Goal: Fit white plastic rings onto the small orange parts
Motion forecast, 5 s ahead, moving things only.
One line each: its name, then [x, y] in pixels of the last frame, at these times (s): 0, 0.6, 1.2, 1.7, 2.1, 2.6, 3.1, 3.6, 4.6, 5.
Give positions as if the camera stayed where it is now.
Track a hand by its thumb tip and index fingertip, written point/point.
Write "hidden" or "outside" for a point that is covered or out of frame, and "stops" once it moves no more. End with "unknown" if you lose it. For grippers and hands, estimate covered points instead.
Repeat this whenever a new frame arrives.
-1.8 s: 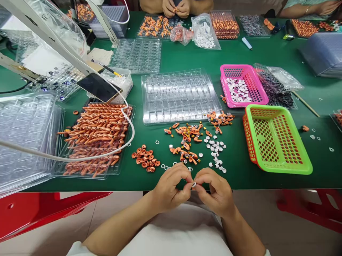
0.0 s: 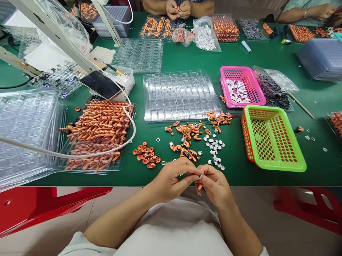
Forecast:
left hand: [197, 177]/[206, 175] [198, 176]/[202, 177] [199, 175]/[201, 177] [199, 175]/[201, 175] [199, 176]/[201, 177] [198, 177]/[200, 179] [195, 175]/[199, 178] [196, 174]/[201, 177] [192, 175]/[194, 178] [191, 175]/[194, 178]
right hand: [202, 176]/[199, 178] [200, 177]/[197, 178] [201, 177]/[198, 179] [201, 176]/[199, 178] [200, 177]/[198, 179] [198, 178]/[197, 180] [199, 176]/[197, 179] [200, 175]/[198, 178] [197, 172]/[198, 177] [196, 173]/[197, 178]

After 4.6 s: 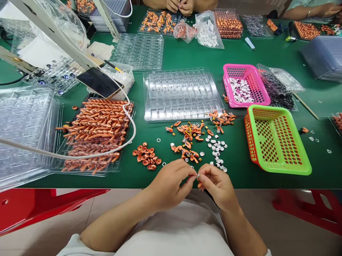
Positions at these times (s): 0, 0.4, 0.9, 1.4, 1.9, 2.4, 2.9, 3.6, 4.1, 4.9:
small orange earbud-shaped part: [200, 184] [200, 185] [201, 187] [200, 190] [215, 193] [219, 194] [218, 185] [206, 179] [203, 180] [200, 180]
white plastic ring: [198, 176] [197, 176] [198, 178] [197, 181] [213, 184] [216, 185] [217, 178] [205, 176] hidden hidden
small white disc: [202, 154] [202, 154] [202, 154] [202, 154] [202, 154] hidden hidden hidden [199, 172] [198, 173]
left hand: [194, 178]/[196, 181] [193, 178]/[196, 181] [194, 178]/[197, 182] [191, 178]/[192, 183] [175, 159]/[180, 161] [204, 154]/[202, 154] [206, 152]/[204, 154] [204, 167]/[208, 162] [199, 176]/[200, 173] [198, 175]/[202, 174]
right hand: [199, 174]/[200, 180] [198, 176]/[199, 180] [199, 177]/[200, 182] [198, 180]/[199, 184] [213, 182]/[214, 185] [218, 184]/[217, 187] [220, 176]/[218, 181] [210, 180]/[207, 179] [207, 175]/[207, 179] [201, 173]/[201, 179]

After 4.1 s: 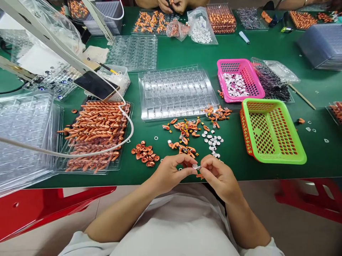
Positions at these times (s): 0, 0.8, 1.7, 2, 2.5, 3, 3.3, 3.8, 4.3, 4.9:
small orange earbud-shaped part: [199, 174] [196, 173] [197, 181] [197, 179] [195, 174] [195, 178] [195, 179] [194, 170] [197, 171] [199, 172]
small white disc: [195, 166] [194, 167] hidden hidden [193, 169] [194, 173] [194, 175] [191, 165] [193, 166] [194, 166]
left hand: [195, 170]/[196, 167] [194, 169]/[198, 168] [192, 174]/[198, 174] [195, 175]/[198, 173] [196, 173]/[195, 170] [196, 176]/[197, 173] [195, 179]/[197, 176] [196, 168]/[193, 165] [196, 169]/[197, 165] [194, 168]/[196, 170]
right hand: [202, 168]/[203, 173] [197, 167]/[197, 172] [194, 173]/[200, 176] [193, 171]/[199, 174] [197, 167]/[198, 172] [198, 170]/[199, 175] [198, 171]/[199, 177] [197, 171]/[197, 164] [197, 174]/[197, 172] [199, 174]/[197, 171]

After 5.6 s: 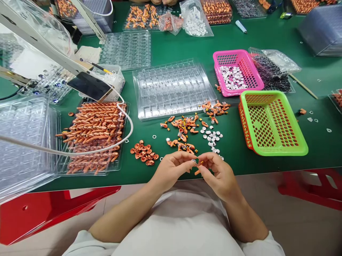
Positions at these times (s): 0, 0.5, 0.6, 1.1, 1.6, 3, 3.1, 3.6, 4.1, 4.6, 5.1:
small white disc: [194, 161] [195, 165] [195, 166] [196, 166] [196, 170] [199, 167] [199, 166] [195, 167] [197, 165] stops
round orange cap: hidden hidden hidden hidden hidden hidden [141, 143] [194, 153] [193, 163] [195, 163] hidden
left hand: [198, 163]/[197, 160] [196, 165]/[195, 163] [197, 166]/[196, 164] [196, 168]/[197, 164] [196, 173]/[190, 170] [148, 144]/[149, 147] [149, 142]/[150, 144] [194, 153]/[198, 150] [194, 167]/[201, 164] [198, 167]/[199, 161] [198, 167]/[199, 162]
right hand: [200, 166]/[198, 160] [201, 165]/[199, 158] [201, 165]/[199, 158] [202, 168]/[198, 160] [199, 172]/[195, 169] [201, 170]/[199, 170] [201, 168]/[199, 168] [199, 172]/[195, 168] [199, 170]/[195, 170] [202, 163]/[201, 166] [201, 163]/[202, 168]

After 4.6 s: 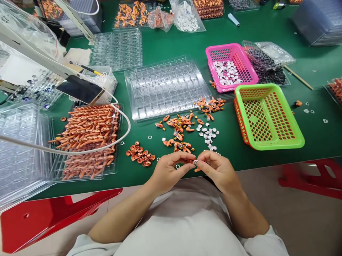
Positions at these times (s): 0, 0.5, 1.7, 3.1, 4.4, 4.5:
small orange earbud-shaped part: [197, 169] [198, 169] [198, 169] [189, 162] [193, 161] [193, 161]
right hand: [198, 162]/[198, 165] [198, 162]/[199, 167] [197, 162]/[198, 168] [192, 158]/[192, 162] [193, 160]/[193, 155] [193, 161]/[193, 156]

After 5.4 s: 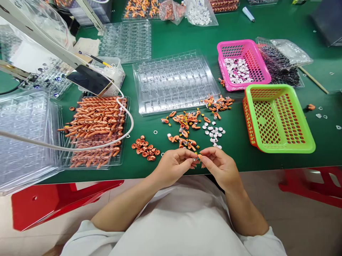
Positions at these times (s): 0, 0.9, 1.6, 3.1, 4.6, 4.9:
small orange earbud-shaped part: [197, 161] [204, 163] [205, 160] [201, 175] [198, 164] [199, 156]
round orange cap: [193, 162] [196, 165] [201, 159] [195, 168] hidden [197, 156]
left hand: [196, 160]/[198, 159] [197, 163]/[205, 160] [199, 163]/[205, 161] [198, 175]/[203, 170] [197, 163]/[202, 160] [199, 160]/[201, 155]
right hand: [202, 158]/[201, 156] [201, 164]/[199, 160] [201, 163]/[200, 154] [201, 169]/[200, 163] [202, 168]/[193, 162] [204, 163]/[199, 161]

